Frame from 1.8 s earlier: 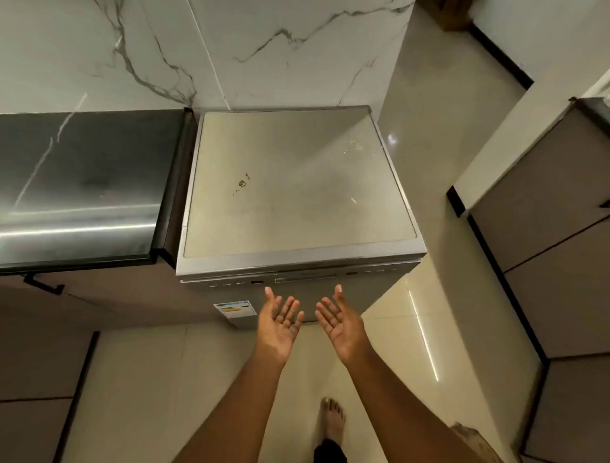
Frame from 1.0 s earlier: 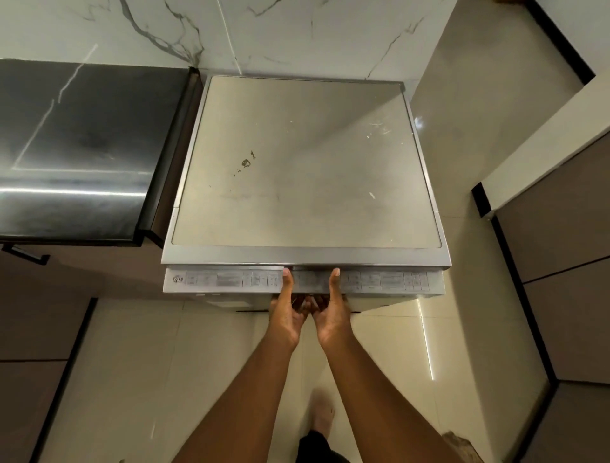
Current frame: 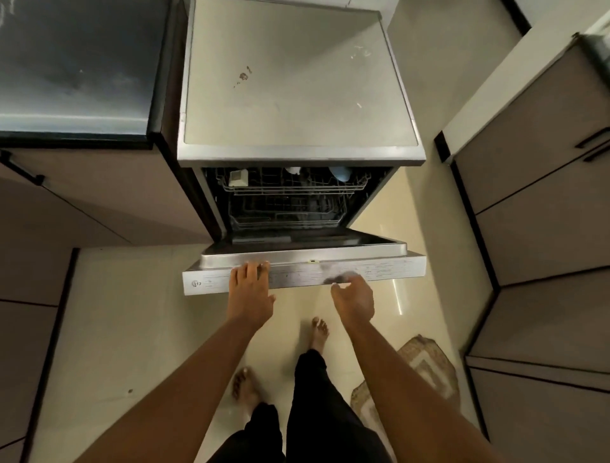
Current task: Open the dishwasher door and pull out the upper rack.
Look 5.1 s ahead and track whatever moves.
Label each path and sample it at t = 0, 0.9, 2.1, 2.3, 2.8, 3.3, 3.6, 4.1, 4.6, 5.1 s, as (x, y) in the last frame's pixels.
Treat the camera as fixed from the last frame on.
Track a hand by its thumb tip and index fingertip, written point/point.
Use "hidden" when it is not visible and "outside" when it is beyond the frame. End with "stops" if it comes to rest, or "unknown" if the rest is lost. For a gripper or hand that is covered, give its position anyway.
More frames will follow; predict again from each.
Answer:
silver dishwasher door: (301, 254) (299, 299) (293, 314) (291, 317) (294, 309) (293, 302) (292, 302) (293, 308) stops
left hand: (277, 297)/(266, 264) (290, 384)/(273, 345) (265, 431)/(259, 397) (266, 422)/(258, 386) (262, 418)/(253, 386) (273, 408)/(261, 374) (274, 402)/(263, 375) (274, 385)/(266, 358) (276, 320)/(270, 295) (293, 226)/(282, 195)
right hand: (335, 286)/(339, 280) (316, 371)/(314, 343) (285, 419)/(292, 391) (286, 409)/(292, 382) (292, 404)/(298, 379) (288, 406)/(295, 371) (290, 403)/(294, 371) (302, 378)/(305, 356) (313, 294)/(317, 275) (311, 220)/(320, 189)

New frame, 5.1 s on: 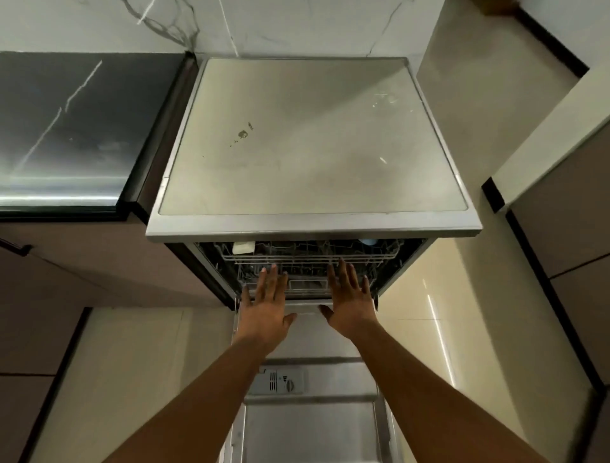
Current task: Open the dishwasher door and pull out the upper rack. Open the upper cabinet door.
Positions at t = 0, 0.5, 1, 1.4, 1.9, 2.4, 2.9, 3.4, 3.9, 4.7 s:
grey wire dish rack: (307, 250) (303, 247) (296, 257) (301, 277) (318, 315) (314, 364) (310, 395) (307, 432) stops
left hand: (296, 310)/(282, 271) (290, 292)/(275, 252) (283, 333)/(271, 285) (282, 397)/(270, 342) (294, 450)/(279, 391) outside/(270, 458) outside outside outside unknown
right hand: (320, 302)/(332, 262) (313, 292)/(327, 250) (312, 326)/(329, 283) (319, 392)/(334, 339) (334, 455)/(346, 387) outside/(343, 457) outside outside outside unknown

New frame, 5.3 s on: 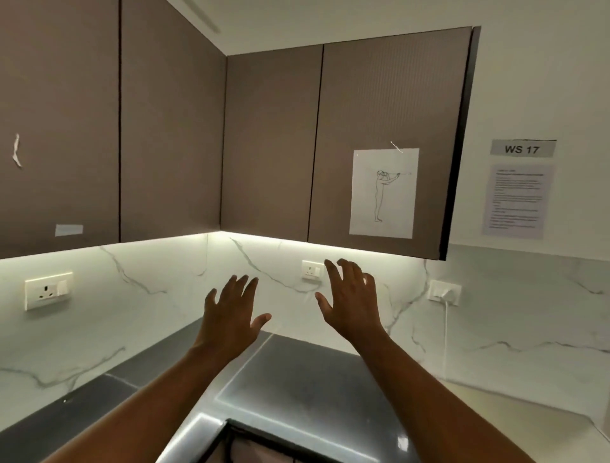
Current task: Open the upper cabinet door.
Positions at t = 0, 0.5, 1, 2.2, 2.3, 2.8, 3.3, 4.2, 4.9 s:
brown cabinet door with drawing: (389, 145) (389, 145) (389, 145) (373, 156) (372, 155) (373, 155) (426, 165) (488, 158) (477, 174)
left hand: (266, 318)/(250, 284) (297, 260)/(285, 248) (309, 244)/(306, 251) (304, 243)/(308, 242) (304, 243)/(307, 243) (302, 247)/(312, 253) (392, 276)/(397, 260) (506, 328)/(499, 273) (495, 338)/(501, 302)
right hand: (318, 299)/(331, 267) (325, 257)/(332, 233) (327, 251)/(331, 231) (320, 252)/(324, 230) (320, 254)/(324, 231) (328, 262)/(340, 241) (388, 275)/(406, 258) (539, 309)/(525, 297) (541, 322)/(538, 330)

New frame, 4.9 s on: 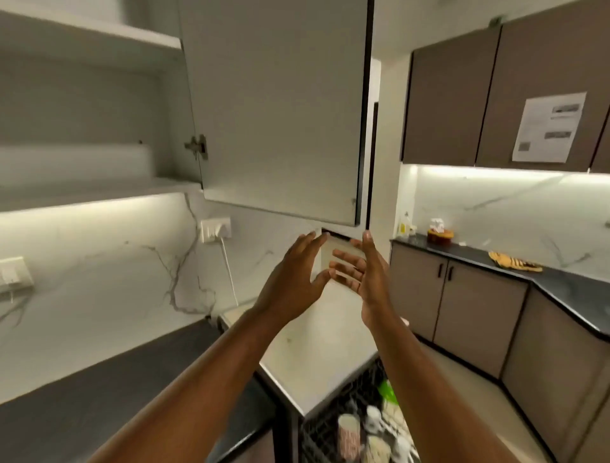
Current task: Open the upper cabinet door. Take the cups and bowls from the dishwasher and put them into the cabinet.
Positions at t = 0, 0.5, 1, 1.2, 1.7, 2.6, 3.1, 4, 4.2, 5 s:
small green square bowl: hidden outside outside outside outside outside outside (74, 276) (82, 200) (126, 182)
small white square bowl: hidden outside outside outside outside outside outside (139, 270) (137, 204) (151, 180)
left hand: (334, 267)/(324, 229) (351, 448)/(343, 412) outside outside outside outside outside (85, 293)/(77, 252) (94, 215)/(84, 184) (128, 183)/(124, 174)
right hand: (361, 236)/(349, 242) (386, 442)/(395, 439) outside outside outside outside outside (135, 286)/(142, 248) (135, 218)/(144, 185) (155, 178)/(157, 170)

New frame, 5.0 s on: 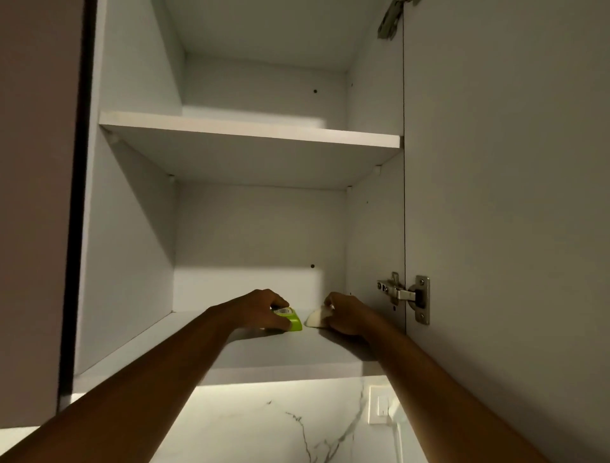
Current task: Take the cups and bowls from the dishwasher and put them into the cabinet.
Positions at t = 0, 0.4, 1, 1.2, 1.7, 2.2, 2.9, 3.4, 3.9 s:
small green square bowl: (289, 320) (299, 311) (305, 310) (306, 309) (305, 309) (301, 306) stops
small white square bowl: (319, 318) (326, 310) (328, 308) (327, 308) (328, 308) (327, 312) (326, 318) (326, 318) hidden
left hand: (291, 325)/(288, 308) (298, 310)/(289, 305) (300, 308)/(304, 291) (299, 309)/(300, 300) (301, 300)/(304, 292) (305, 299)/(299, 280) outside unknown
right hand: (325, 317)/(328, 304) (332, 305)/(335, 297) (329, 308)/(328, 298) (331, 307)/(327, 299) (334, 300)/(328, 287) (313, 301)/(320, 275) outside/(367, 459) unknown

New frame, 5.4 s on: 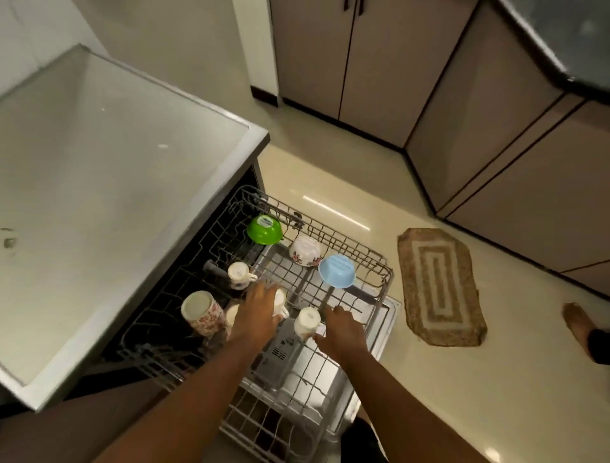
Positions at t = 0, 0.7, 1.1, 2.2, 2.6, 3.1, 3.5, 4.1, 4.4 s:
white teacup with dark print: (279, 302) (277, 303) (275, 305) outside hidden hidden hidden hidden hidden
white teacup with orange print: (307, 323) (300, 325) (310, 334) outside hidden hidden hidden hidden hidden
left hand: (280, 318)/(275, 287) (280, 314)/(274, 288) (284, 318)/(272, 288) outside unknown
right hand: (313, 337)/(320, 311) (300, 337)/(294, 309) (303, 346)/(309, 313) outside unknown

